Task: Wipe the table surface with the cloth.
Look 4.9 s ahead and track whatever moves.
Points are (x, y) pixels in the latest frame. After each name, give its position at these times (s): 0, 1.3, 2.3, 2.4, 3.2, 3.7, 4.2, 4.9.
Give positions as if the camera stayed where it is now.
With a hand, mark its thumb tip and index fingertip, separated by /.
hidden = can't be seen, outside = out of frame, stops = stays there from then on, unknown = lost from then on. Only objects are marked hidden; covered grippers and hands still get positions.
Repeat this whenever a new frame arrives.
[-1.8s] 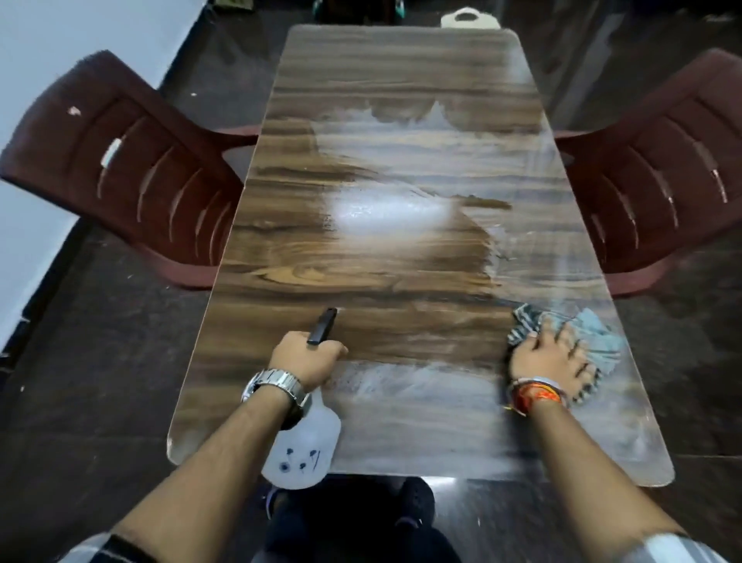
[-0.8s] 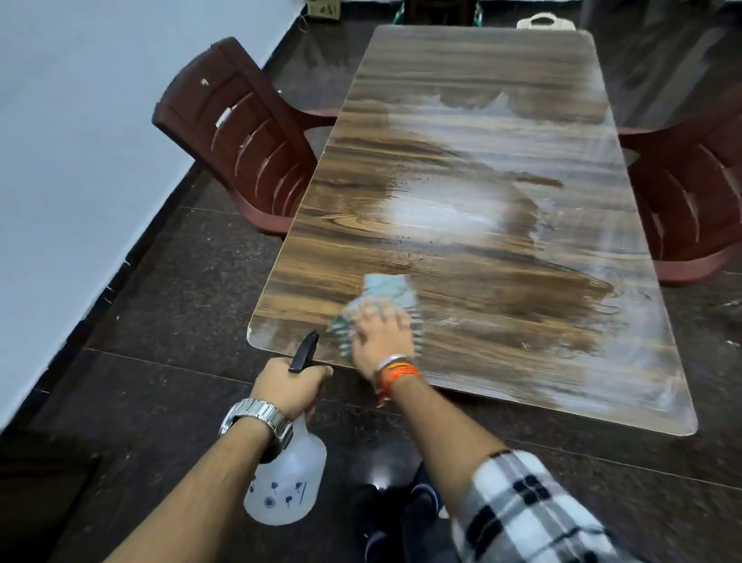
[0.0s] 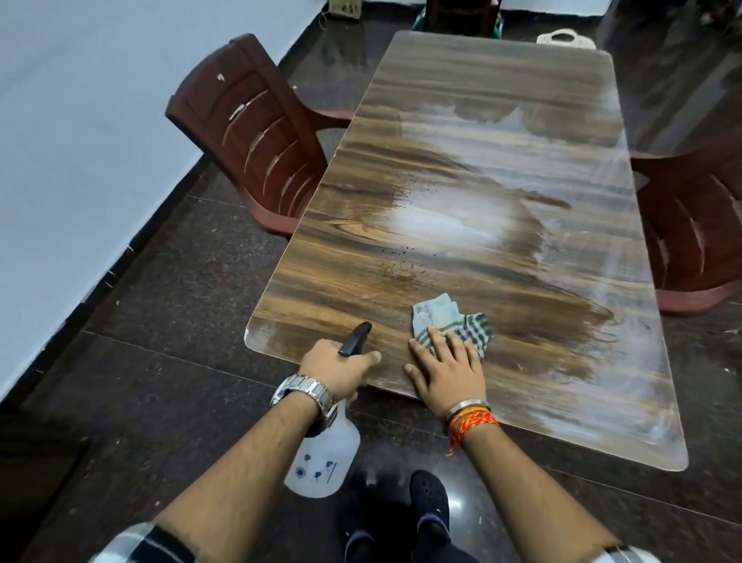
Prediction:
white spray bottle with black nozzle: (326, 439) (323, 466) (499, 409) (511, 404) (599, 326) (596, 317) (600, 295) (611, 242)
blue checkered cloth: (448, 327) (548, 374) (576, 362) (559, 346) (592, 310) (581, 305) (580, 159) (527, 155)
left hand: (379, 351)/(361, 373) (351, 379)/(343, 397) (528, 334)/(518, 350) (543, 327)/(531, 343) (603, 247)/(599, 269) (586, 240)/(587, 263) (567, 232)/(570, 255) (555, 188)/(570, 204)
right hand: (413, 366)/(417, 348) (528, 396)/(540, 373) (553, 405)/(552, 368) (547, 390)/(537, 353) (600, 359)/(576, 331) (592, 371)/(556, 345) (573, 175)/(552, 168) (535, 176)/(513, 172)

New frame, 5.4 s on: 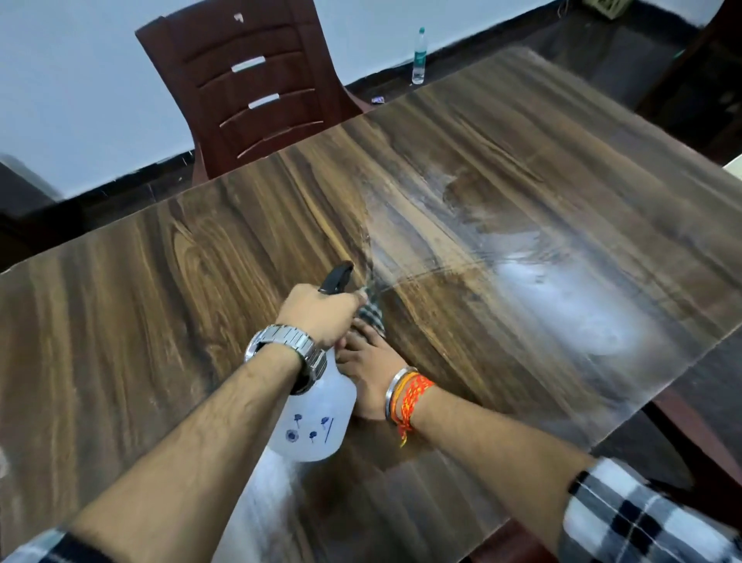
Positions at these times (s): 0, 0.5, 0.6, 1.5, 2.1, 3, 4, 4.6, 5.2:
white spray bottle with black nozzle: (315, 400) (309, 363) (311, 351) (311, 412) (295, 554) outside outside outside outside
blue checkered cloth: (369, 313) (476, 187) (393, 187) (390, 315) (410, 287) outside (539, 379) (585, 359) (414, 296)
left hand: (361, 288)/(350, 319) (346, 262)/(335, 290) (347, 250)/(335, 280) (350, 302)/(341, 329) (342, 411)/(330, 440) outside (429, 522)/outside (477, 431)/(469, 461) (166, 517)/(159, 550)
right hand: (337, 390)/(327, 373) (439, 199)/(443, 182) (372, 216)/(371, 201) (395, 373)/(369, 348) (399, 326)/(384, 303) outside (523, 421)/(503, 380) (571, 400)/(550, 367) (378, 325)/(381, 298)

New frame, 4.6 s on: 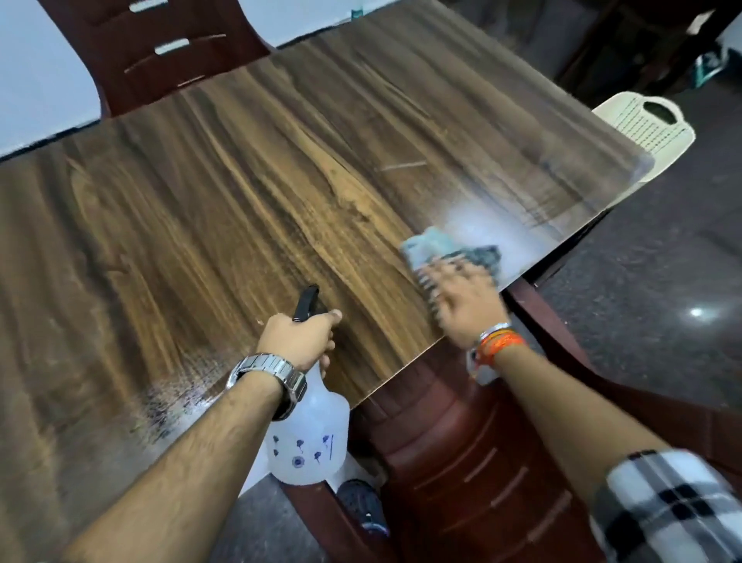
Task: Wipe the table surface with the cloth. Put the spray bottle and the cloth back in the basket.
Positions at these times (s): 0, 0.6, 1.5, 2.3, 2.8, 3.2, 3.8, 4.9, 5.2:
white spray bottle with black nozzle: (308, 420) (11, 537) outside outside outside outside outside outside (645, 4)
blue checkered cloth: (450, 262) (309, 216) outside outside outside outside outside outside (628, 36)
left hand: (339, 312)/(333, 336) (52, 395)/(48, 424) outside outside outside outside outside outside (635, 13)/(673, 17)
right hand: (437, 297)/(426, 274) (273, 245)/(279, 224) outside outside outside outside outside outside (632, 28)/(644, 32)

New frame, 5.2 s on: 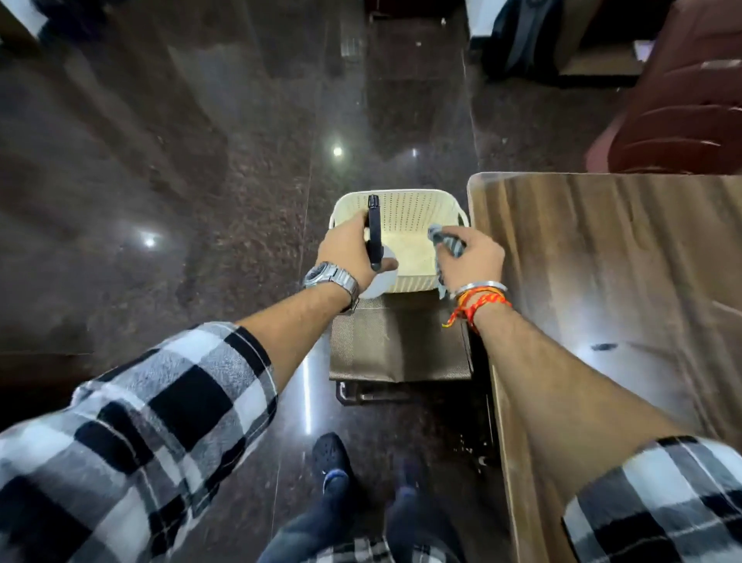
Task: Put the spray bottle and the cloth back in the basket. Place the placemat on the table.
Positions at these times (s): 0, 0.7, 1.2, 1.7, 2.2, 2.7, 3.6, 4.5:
white spray bottle with black nozzle: (377, 265) (371, 249) (365, 245) stops
blue checkered cloth: (444, 246) (396, 248) (404, 250) stops
brown woven placemat: (400, 337) (400, 337) (398, 331) (397, 331) (467, 388) outside outside outside
left hand: (400, 265)/(376, 227) (379, 244)/(365, 220) (354, 323)/(339, 313) (359, 355)/(347, 335) (465, 363)/(490, 365) outside outside outside
right hand: (440, 245)/(435, 233) (414, 244)/(406, 243) (437, 353)/(456, 345) (431, 358)/(433, 346) (524, 356)/(531, 361) outside outside outside

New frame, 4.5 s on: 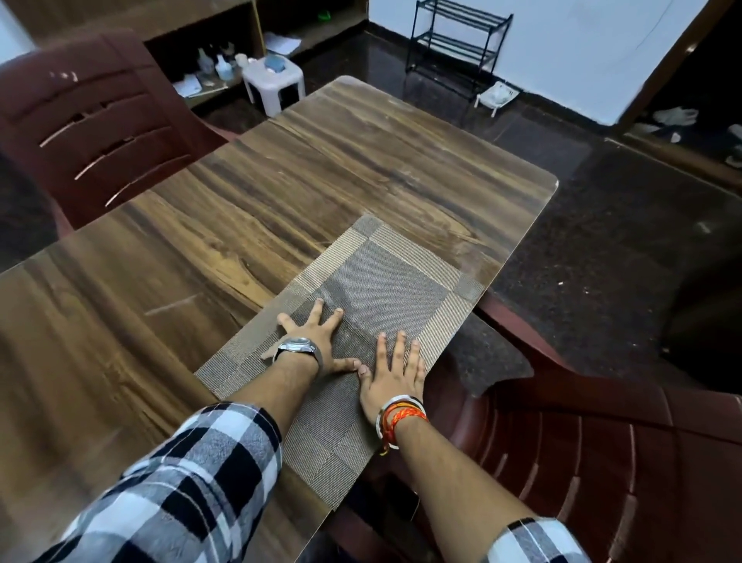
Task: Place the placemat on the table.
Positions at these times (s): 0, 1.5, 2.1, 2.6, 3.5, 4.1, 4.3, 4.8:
left hand: (363, 367)/(339, 311) (187, 425)/(154, 382) outside outside outside outside outside outside
right hand: (363, 362)/(385, 330) (209, 424)/(229, 372) outside outside outside outside outside outside

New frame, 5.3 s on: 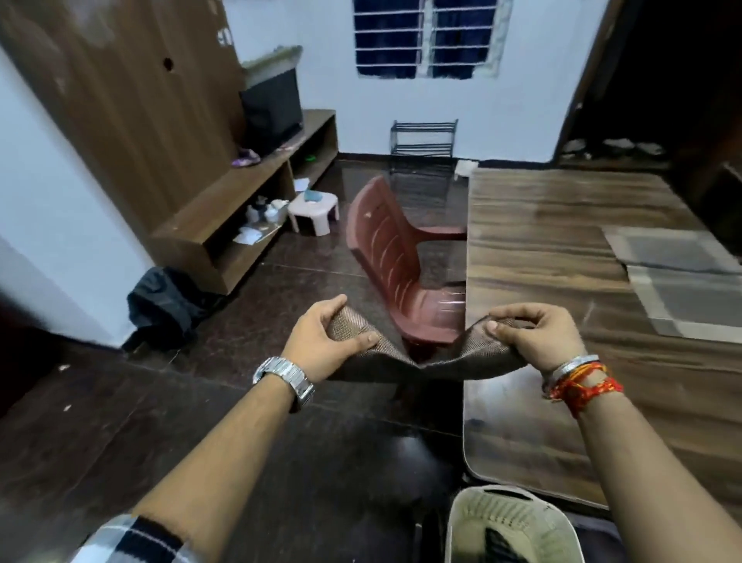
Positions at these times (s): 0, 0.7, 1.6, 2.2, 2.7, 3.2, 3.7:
brown woven placemat: (420, 358) (436, 271) (510, 250) (514, 253) stops
left hand: (377, 338)/(347, 296) (401, 258)/(398, 219) (502, 274)/(501, 252) (508, 281)/(504, 252) (507, 284)/(506, 255) (508, 283)/(507, 254) (508, 279)/(500, 252)
right hand: (487, 328)/(491, 317) (514, 280)/(517, 270) (499, 267)/(519, 259) (506, 269)/(526, 259) stops

